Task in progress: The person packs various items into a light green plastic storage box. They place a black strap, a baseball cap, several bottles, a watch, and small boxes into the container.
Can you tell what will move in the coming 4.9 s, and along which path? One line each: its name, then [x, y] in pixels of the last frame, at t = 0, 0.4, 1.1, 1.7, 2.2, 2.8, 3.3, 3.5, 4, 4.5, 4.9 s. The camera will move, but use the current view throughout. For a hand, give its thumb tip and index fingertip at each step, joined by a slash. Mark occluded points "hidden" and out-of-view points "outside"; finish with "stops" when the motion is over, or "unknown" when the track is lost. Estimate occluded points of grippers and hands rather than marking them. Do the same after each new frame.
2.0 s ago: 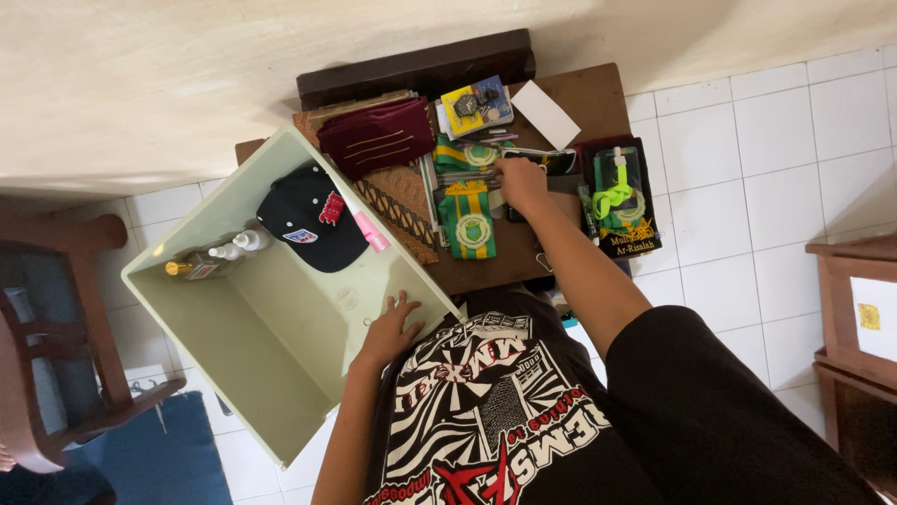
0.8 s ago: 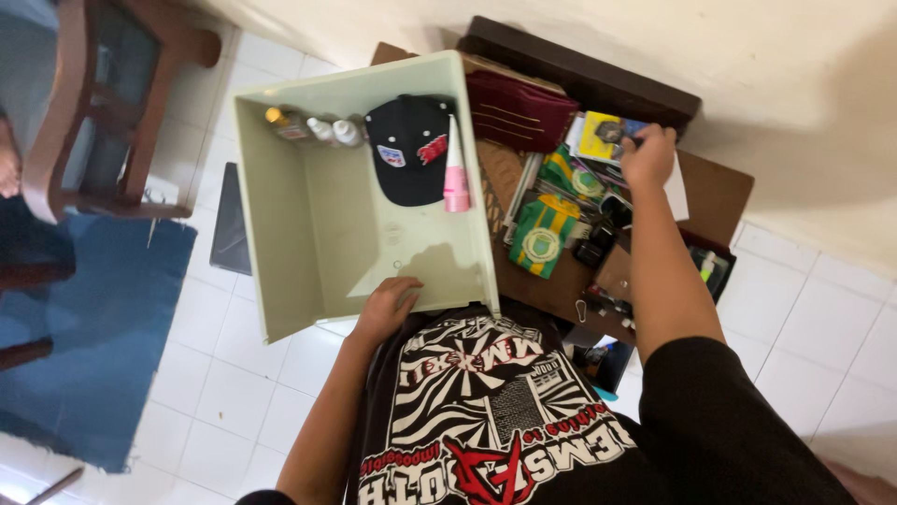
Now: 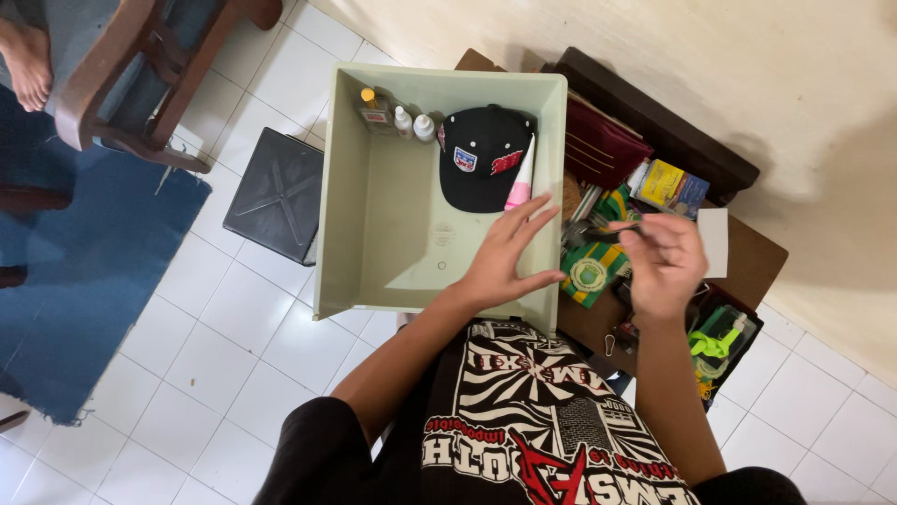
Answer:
black wristwatch: [617, 229] [540, 249] [512, 262] [487, 259] stops
folded white paper: [713, 243] [713, 243] [713, 243] [713, 243] [704, 213] [776, 203] [531, 213] [481, 201] [463, 185] stops
left hand: [557, 276]/[551, 213] [540, 265]/[547, 255] [512, 264]/[515, 267] [500, 242]/[490, 247] [493, 234]/[484, 226] [500, 235]/[488, 237] [522, 228]/[523, 227] [482, 213]/[481, 217] [472, 194]/[466, 202] [483, 207]/[476, 214] [450, 197]/[447, 174]
right hand: [627, 231]/[649, 217] [574, 229]/[585, 204] [525, 247]/[528, 227] [691, 211]/[693, 205] [706, 230]/[728, 228] [770, 219]/[796, 212] [541, 241]/[551, 223] [542, 235]/[549, 218] [529, 240]/[527, 233] stops

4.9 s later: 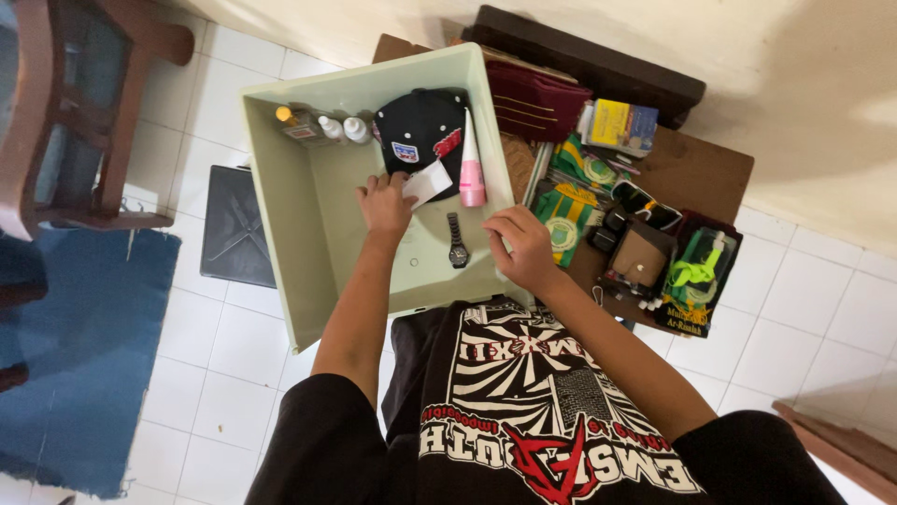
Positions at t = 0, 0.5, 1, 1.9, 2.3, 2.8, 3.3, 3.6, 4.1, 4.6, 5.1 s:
folded white paper: [426, 184] [352, 192] [354, 173] [358, 165] stops
small metal trinket: hidden hidden hidden hidden hidden hidden hidden hidden hidden [641, 132] [459, 263]
left hand: [412, 199]/[403, 176] [354, 188]/[352, 187] [365, 173]/[353, 182] [435, 181]/[412, 167] [606, 222]/[613, 203] [616, 232]/[621, 213] [606, 238]/[614, 221] [526, 240]/[530, 229] [375, 302]/[373, 295] [376, 301]/[376, 293] [435, 247]/[473, 243]
right hand: [492, 230]/[488, 226] [496, 233]/[490, 225] [500, 228]/[494, 222] [524, 224]/[523, 217] [623, 161]/[628, 158] [638, 131]/[648, 127] [633, 133]/[637, 129] [636, 134]/[633, 130] [642, 137]/[632, 126] [628, 130]/[635, 121] [457, 260]/[453, 255]

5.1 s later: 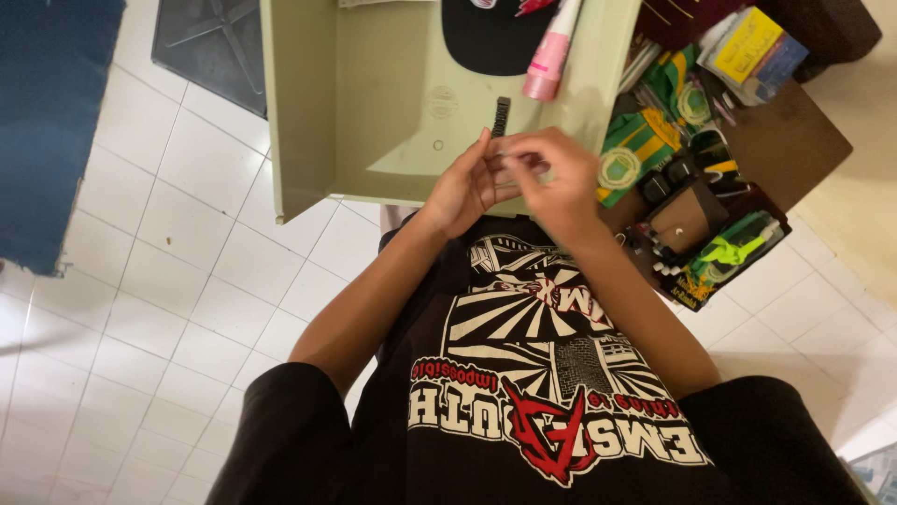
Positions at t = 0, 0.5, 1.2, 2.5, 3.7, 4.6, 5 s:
small metal trinket: [502, 163] [513, 176] [524, 190] stops
left hand: [481, 134]/[525, 142] [522, 165]/[530, 170] [539, 178]/[547, 169] [544, 164]/[554, 152] [539, 196]/[545, 193] [543, 183]/[548, 178] [560, 189]/[565, 178]
right hand: [511, 157]/[511, 149] [654, 123]/[656, 123] [742, 76]/[754, 63] [572, 158]/[577, 148] [779, 105]/[784, 105] [729, 86]/[786, 86] [755, 112]/[803, 101]

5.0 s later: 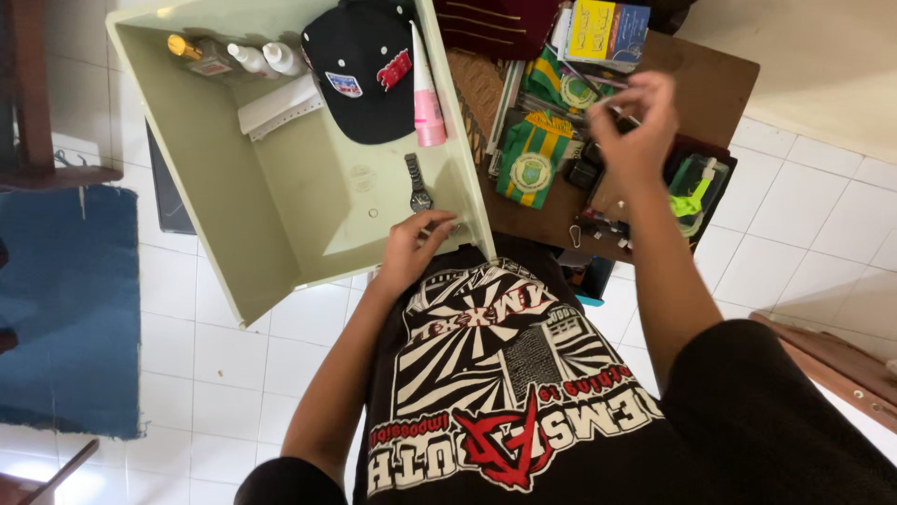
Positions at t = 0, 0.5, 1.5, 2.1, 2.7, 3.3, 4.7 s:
silver nail clipper: [611, 87] [415, 199] [448, 217] [445, 215] [451, 208] [449, 212] [453, 217]
left hand: [449, 228]/[452, 216] [412, 202]/[420, 195] [441, 217]/[444, 215] [436, 217]/[433, 217] [450, 212]/[442, 215] [441, 219]/[434, 220] [446, 231]/[439, 230]
right hand: [597, 103]/[634, 79] [393, 242]/[407, 183] [493, 196]/[496, 166] [505, 189]/[500, 177] [514, 191]/[503, 185] [528, 186]/[518, 182] [523, 184]/[516, 182]

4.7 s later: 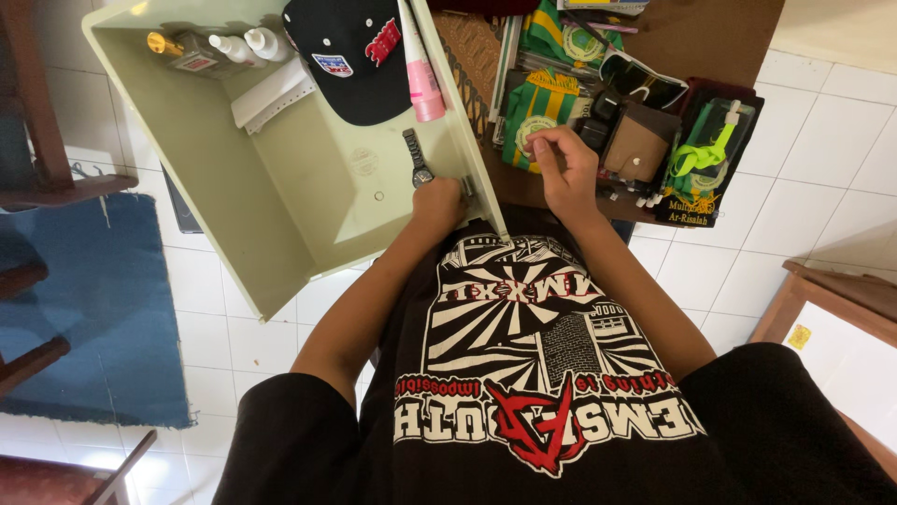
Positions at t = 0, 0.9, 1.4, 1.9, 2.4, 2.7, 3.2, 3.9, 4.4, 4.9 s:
yellow and blue booklet: outside outside outside outside outside outside [510, 84] [325, 144] [254, 99] [257, 88]
left hand: [461, 201]/[453, 201] [465, 209]/[462, 206] [456, 206]/[452, 205] [453, 173]/[451, 168] [423, 172]/[421, 163] [415, 170]/[414, 160] [455, 175]/[448, 121] [326, 145]/[328, 149] [261, 164]/[247, 151] [298, 171]/[293, 159]
right hand: [538, 140]/[530, 140] [536, 143]/[529, 141] [561, 122]/[552, 120] outside [595, 20]/outside outside [524, 97]/[523, 31] [363, 161]/[351, 120] [282, 111]/[282, 96] [285, 107]/[285, 93]

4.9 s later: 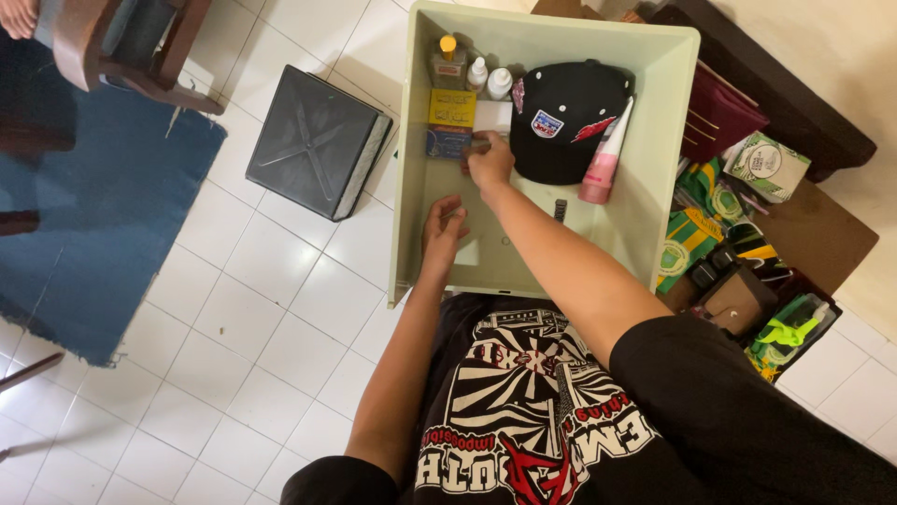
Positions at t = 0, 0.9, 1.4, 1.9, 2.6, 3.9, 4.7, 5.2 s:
green and white booklet: [768, 167] [768, 167] [768, 167] [788, 151] [864, 227] [448, 127] [480, 135] [480, 135]
left hand: [462, 211]/[457, 197] [579, 197]/[581, 203] [766, 234]/[766, 236] [746, 240]/[746, 243] [758, 254]/[759, 234] [459, 218]/[466, 205] outside outside
right hand: [465, 149]/[470, 137] [663, 265]/[656, 244] [775, 209]/[781, 203] [782, 194]/[817, 130] [837, 266]/[888, 214] [453, 164]/[462, 147] [793, 227]/[786, 219] [790, 202]/[799, 195]

